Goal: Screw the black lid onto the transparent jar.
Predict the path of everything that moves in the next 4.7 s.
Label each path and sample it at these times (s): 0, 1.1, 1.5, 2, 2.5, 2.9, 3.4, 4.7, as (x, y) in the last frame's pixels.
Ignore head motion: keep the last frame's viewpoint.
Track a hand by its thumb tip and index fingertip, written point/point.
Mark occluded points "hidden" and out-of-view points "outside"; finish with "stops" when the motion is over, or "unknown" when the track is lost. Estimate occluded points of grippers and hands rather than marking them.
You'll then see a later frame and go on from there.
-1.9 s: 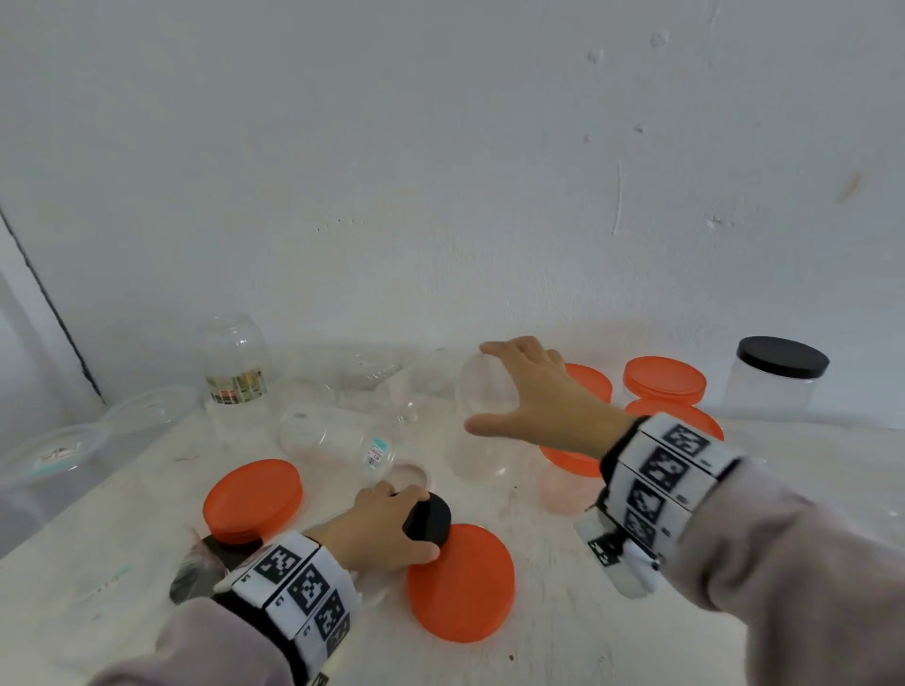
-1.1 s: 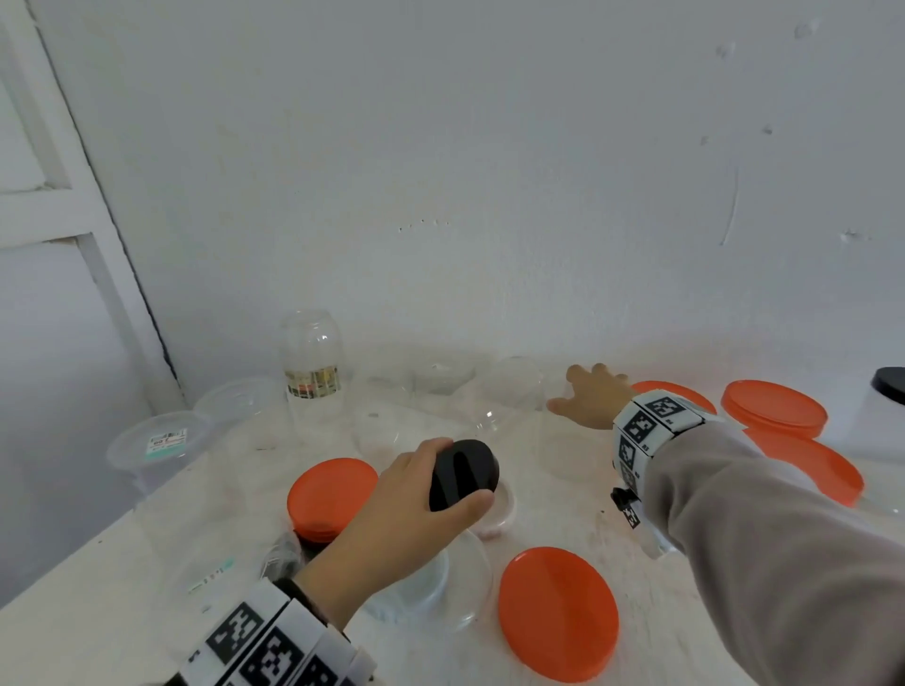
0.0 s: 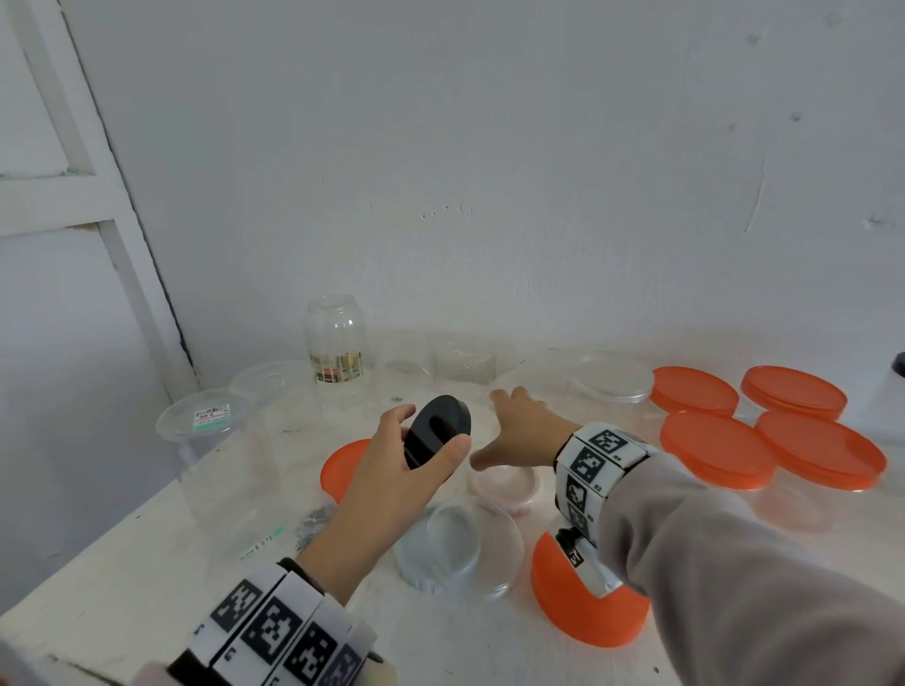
black lid: (437, 430) (618, 397) (703, 443) (769, 471) (771, 472) (752, 475) (741, 473) (744, 476)
tall transparent jar with sticker: (474, 420) (673, 511) (717, 537) (715, 555) (716, 557) (712, 559) (701, 559) (705, 561)
left hand: (463, 432)/(416, 395) (657, 399)/(588, 354) (754, 478)/(684, 392) (814, 519)/(774, 403) (817, 523)/(776, 402) (789, 557)/(710, 388) (758, 569)/(721, 456) (756, 569)/(723, 454)
right hand: (471, 465)/(491, 410) (710, 641)/(700, 515) (724, 622)/(723, 498) (713, 562)/(745, 467) (711, 560)/(740, 467) (755, 609)/(747, 459) (733, 528)/(676, 419) (766, 538)/(665, 455)

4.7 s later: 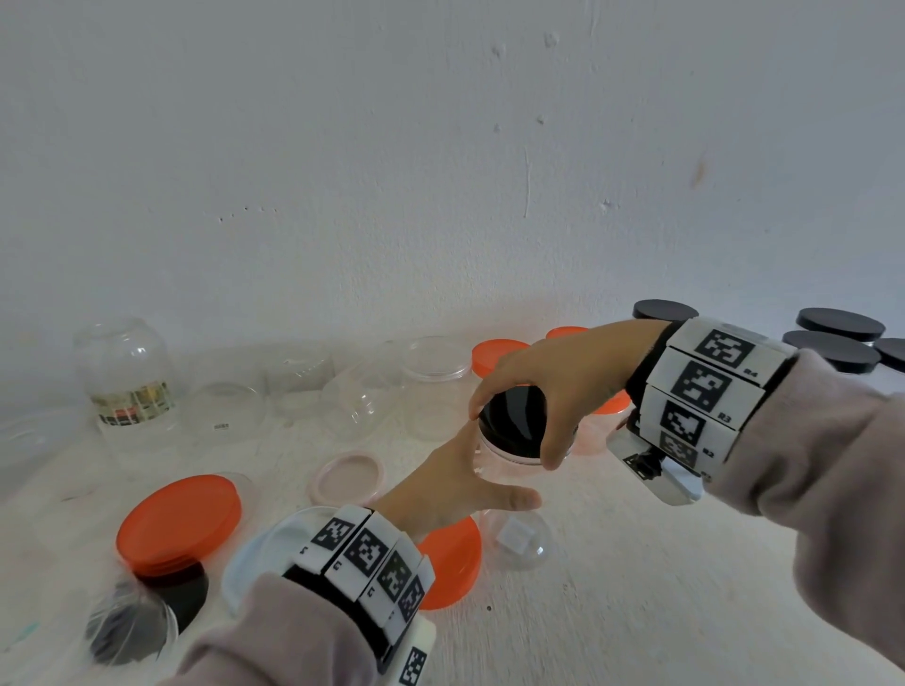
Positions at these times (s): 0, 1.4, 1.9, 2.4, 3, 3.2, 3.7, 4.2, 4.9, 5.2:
right hand: (538, 467)/(464, 419) (507, 464)/(467, 404) (518, 463)/(468, 405) (500, 458)/(467, 404) (514, 459)/(466, 402) (539, 470)/(467, 423) (537, 467)/(466, 414) (523, 470)/(466, 410) (511, 462)/(466, 398) (507, 464)/(464, 401)

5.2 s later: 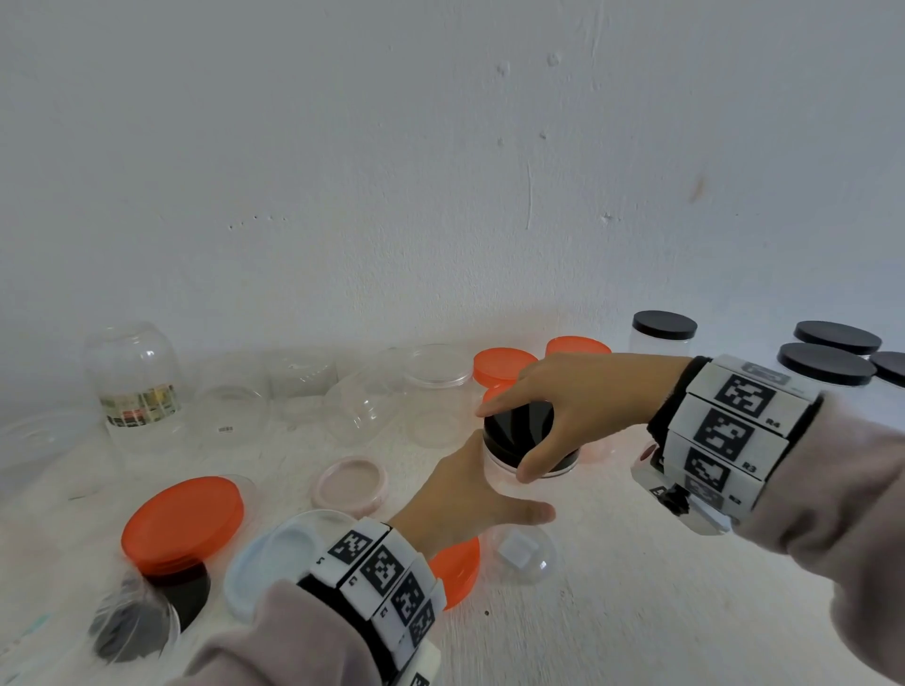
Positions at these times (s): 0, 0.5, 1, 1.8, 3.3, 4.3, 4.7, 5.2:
left hand: (555, 509)/(519, 424) (558, 508)/(520, 427) (559, 506)/(517, 422) (555, 509)/(520, 424) (555, 511)/(534, 423) (548, 514)/(538, 427) (554, 512)/(533, 423) (554, 512)/(529, 421)
right hand: (507, 469)/(465, 407) (486, 457)/(489, 426) (503, 461)/(483, 406) (525, 470)/(475, 409) (558, 473)/(468, 431) (566, 474)/(473, 438) (545, 479)/(466, 429) (532, 477)/(467, 421)

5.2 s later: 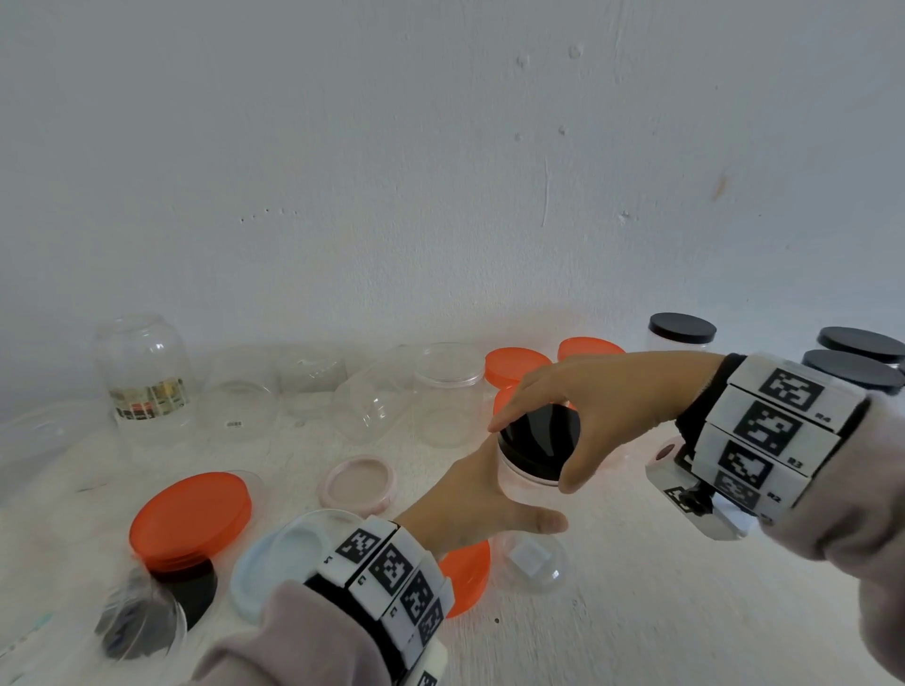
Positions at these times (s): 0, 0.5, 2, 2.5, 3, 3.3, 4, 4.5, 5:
right hand: (548, 484)/(480, 424) (525, 478)/(482, 412) (567, 483)/(483, 434) (557, 491)/(480, 431) (538, 486)/(481, 415) (518, 481)/(493, 426) (515, 481)/(503, 426) (513, 476)/(496, 425) (497, 460)/(512, 434)

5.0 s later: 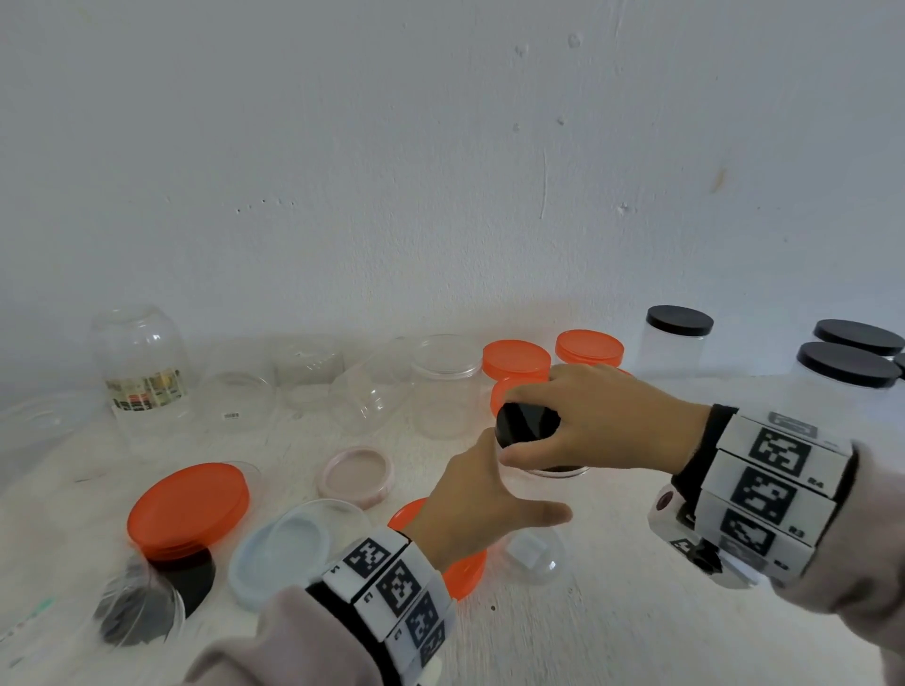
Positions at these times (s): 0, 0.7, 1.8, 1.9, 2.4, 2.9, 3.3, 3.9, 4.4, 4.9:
right hand: (493, 450)/(508, 424) (537, 471)/(492, 408) (523, 467)/(504, 419) (535, 473)/(491, 406) (485, 446)/(544, 418) (512, 469)/(501, 421) (539, 484)/(478, 418) (538, 481)/(482, 417) (510, 463)/(496, 407) (502, 463)/(509, 416)

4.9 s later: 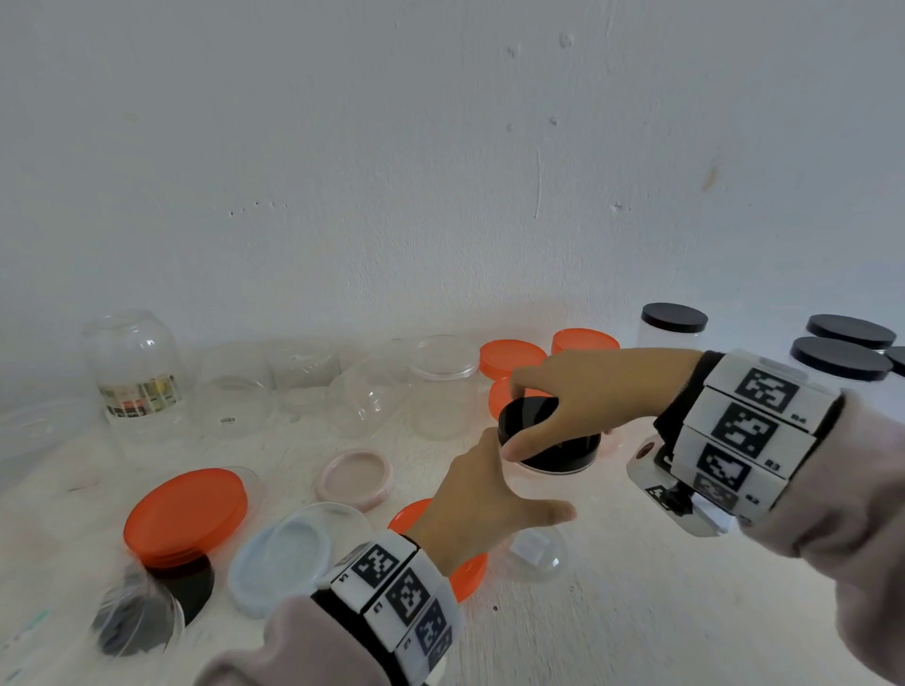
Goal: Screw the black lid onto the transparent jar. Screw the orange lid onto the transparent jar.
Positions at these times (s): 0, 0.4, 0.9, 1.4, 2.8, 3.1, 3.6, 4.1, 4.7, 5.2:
right hand: (503, 462)/(508, 416) (510, 467)/(493, 420) (523, 469)/(483, 423) (526, 472)/(481, 421) (513, 468)/(489, 410) (510, 468)/(492, 417) (514, 466)/(487, 415) (516, 462)/(484, 405) (506, 450)/(486, 400) (514, 455)/(493, 395)

